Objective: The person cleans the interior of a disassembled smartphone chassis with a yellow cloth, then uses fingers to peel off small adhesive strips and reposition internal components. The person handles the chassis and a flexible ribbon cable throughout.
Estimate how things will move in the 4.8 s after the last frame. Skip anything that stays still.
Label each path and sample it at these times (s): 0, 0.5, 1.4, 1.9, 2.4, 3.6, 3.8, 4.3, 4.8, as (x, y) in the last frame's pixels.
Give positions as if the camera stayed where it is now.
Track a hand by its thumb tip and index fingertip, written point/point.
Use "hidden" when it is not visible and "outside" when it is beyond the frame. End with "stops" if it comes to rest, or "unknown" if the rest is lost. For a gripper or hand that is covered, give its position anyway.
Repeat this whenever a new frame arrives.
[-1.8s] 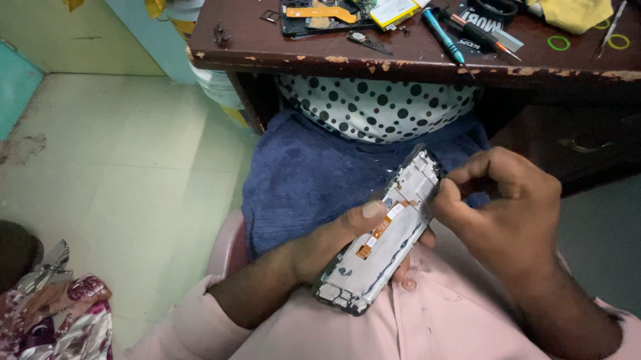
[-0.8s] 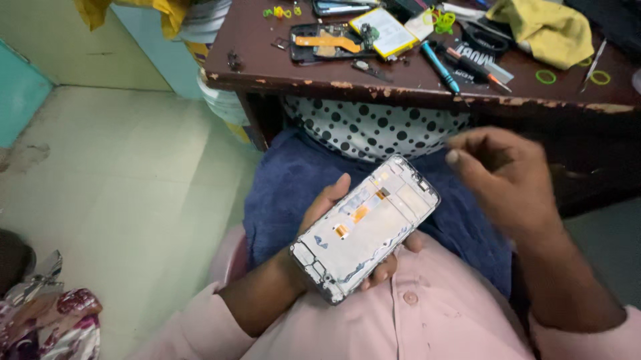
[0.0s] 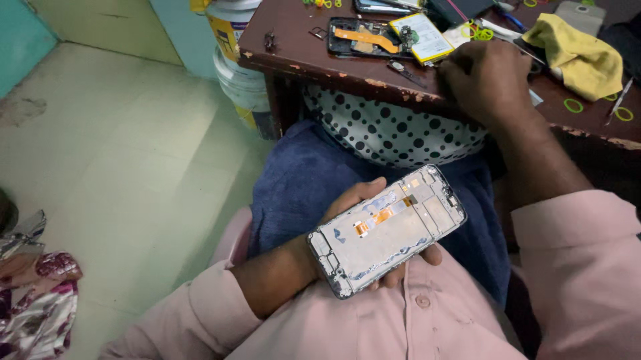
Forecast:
silver smartphone chassis: (387, 231) (391, 236) (386, 223) (350, 181) (327, 157) (335, 169) (340, 175) (380, 210) (395, 239)
left hand: (377, 174)/(440, 212) (384, 180)/(440, 223) (368, 170)/(440, 212) (315, 132)/(390, 167) (299, 117)/(368, 151) (312, 129)/(376, 142) (317, 133)/(381, 149) (355, 158)/(432, 195) (377, 183)/(440, 248)
right hand: (442, 69)/(451, 62) (493, 172)/(495, 170) (502, 183)/(514, 185) (486, 182)/(494, 180) (409, 174)/(405, 171) (384, 184)/(385, 182) (391, 175)/(393, 172) (460, 181)/(464, 168) (502, 218)/(500, 208)

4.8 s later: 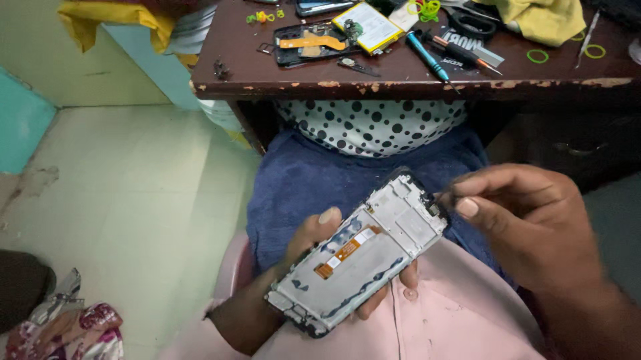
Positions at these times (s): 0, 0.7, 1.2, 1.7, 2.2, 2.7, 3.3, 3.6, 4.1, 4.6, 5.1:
tiny black phone component: (444, 200) (456, 202) (455, 201) (442, 191) (416, 182) (419, 181) (424, 190) (422, 184) hidden hidden hidden
left hand: (327, 199)/(406, 250) (324, 205)/(413, 250) (326, 206)/(413, 254) (329, 201)/(410, 231) (338, 210)/(402, 222) (352, 212)/(406, 206) (345, 208)/(404, 229) (346, 214)/(405, 223) (341, 201)/(410, 242) (342, 201)/(412, 235) (361, 207)/(410, 240)
right hand: (465, 206)/(460, 195) (467, 200)/(457, 196) (468, 201)/(455, 179) (457, 189)/(451, 181) (421, 192)/(423, 182) (429, 190)/(423, 181) (436, 195)/(427, 183) (432, 196)/(428, 189) (452, 189)/(431, 186) (441, 194)/(428, 186) (435, 203)/(430, 188)

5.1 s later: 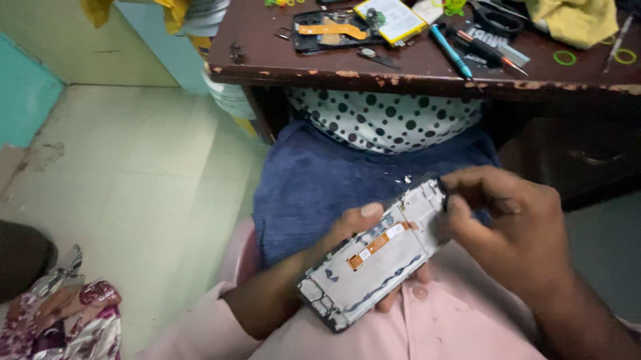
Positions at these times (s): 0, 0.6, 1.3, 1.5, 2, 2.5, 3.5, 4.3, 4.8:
silver smartphone chassis: (377, 254) (358, 199) (357, 202) (357, 201) (367, 181) (375, 176) (376, 180) (384, 188) (384, 189)
left hand: (375, 201)/(423, 237) (334, 185)/(382, 157) (327, 168)/(376, 166) (322, 165)/(376, 165) (352, 217)/(383, 168) (369, 221)/(384, 160) (374, 222)/(385, 167) (407, 232)/(408, 224) (408, 234)/(410, 224)
right hand: (452, 201)/(448, 185) (410, 151)/(415, 140) (394, 40)/(412, 41) (395, 34)/(412, 33) (448, 119)/(460, 122) (437, 223)/(439, 212) (419, 238)/(420, 228) (421, 238)/(426, 224) (422, 232)/(425, 226)

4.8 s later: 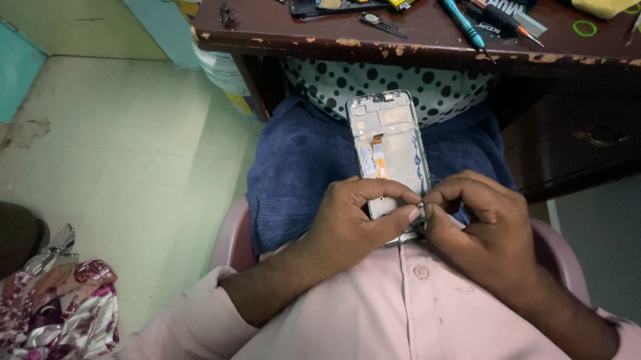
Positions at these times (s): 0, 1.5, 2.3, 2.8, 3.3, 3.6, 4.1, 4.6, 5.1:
small round vibration motor: (421, 205) (419, 205) (419, 205) (414, 228) (413, 229) (415, 226) hidden hidden hidden
left hand: (414, 212)/(417, 202) (413, 209)/(415, 199) (410, 210)/(416, 198) (406, 207)/(412, 185) (407, 209)/(411, 183) (404, 205)/(406, 175) (399, 196)/(372, 130) (398, 197)/(374, 130) (401, 199)/(378, 133)
right hand: (429, 211)/(432, 204) (429, 213)/(426, 199) (428, 212)/(423, 205) (425, 240)/(424, 222) (433, 254)/(419, 223) (433, 242)/(427, 217) (430, 218)/(414, 187) (424, 216)/(410, 199) (417, 222)/(396, 200)

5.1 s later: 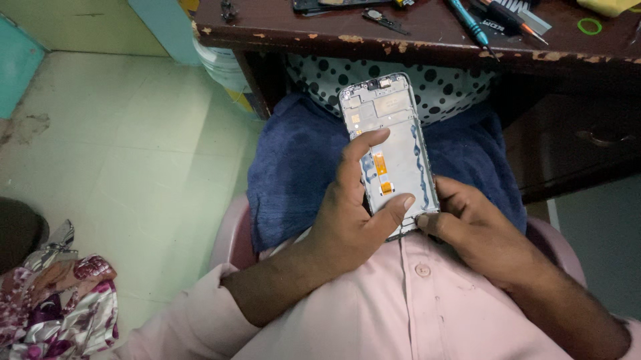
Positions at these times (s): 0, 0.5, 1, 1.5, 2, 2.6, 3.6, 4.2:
silver smartphone chassis: (389, 155) (386, 155) (379, 160) (362, 148) (366, 134) (374, 138) (385, 140) (384, 142)
black loudspeaker module: (386, 22) (386, 22) (386, 22) (386, 26) (453, 167) (417, 200) stops
left hand: (405, 200)/(383, 133) (402, 193)/(367, 123) (384, 183)/(333, 109) (370, 178)/(343, 113) (378, 205)/(341, 113) (379, 211)/(345, 113) (403, 213)/(353, 121) (397, 205)/(355, 122)
right hand: (420, 223)/(399, 201) (424, 213)/(411, 202) (443, 121)/(447, 104) (389, 50)/(394, 25) (477, 161)/(479, 155) (445, 194)/(447, 180) (434, 199)/(437, 188) (450, 186)/(446, 175)

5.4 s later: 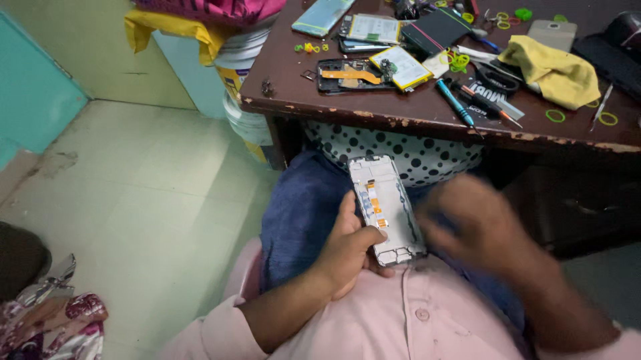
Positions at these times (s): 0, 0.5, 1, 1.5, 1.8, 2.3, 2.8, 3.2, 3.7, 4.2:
orange ribbon cable with small circuit board: (353, 74) (353, 74) (339, 73) (394, 16) (458, 160) (438, 233) (429, 238) (422, 224) (406, 215) (407, 213)
left hand: (382, 235)/(371, 188) (376, 233)/(368, 189) (373, 241)/(370, 190) (376, 239)/(363, 186) (382, 235)/(360, 182) (385, 243)/(368, 180) (388, 249)/(372, 184) (391, 252)/(379, 186) stops
right hand: (426, 225)/(426, 213) (422, 99)/(423, 89) (376, 83)/(374, 53) (415, 54)/(418, 42) (461, 193)/(464, 176) (437, 252)/(436, 246) (430, 254)/(428, 254) (425, 260)/(423, 253) (425, 259)/(417, 250) (425, 258)/(417, 247)

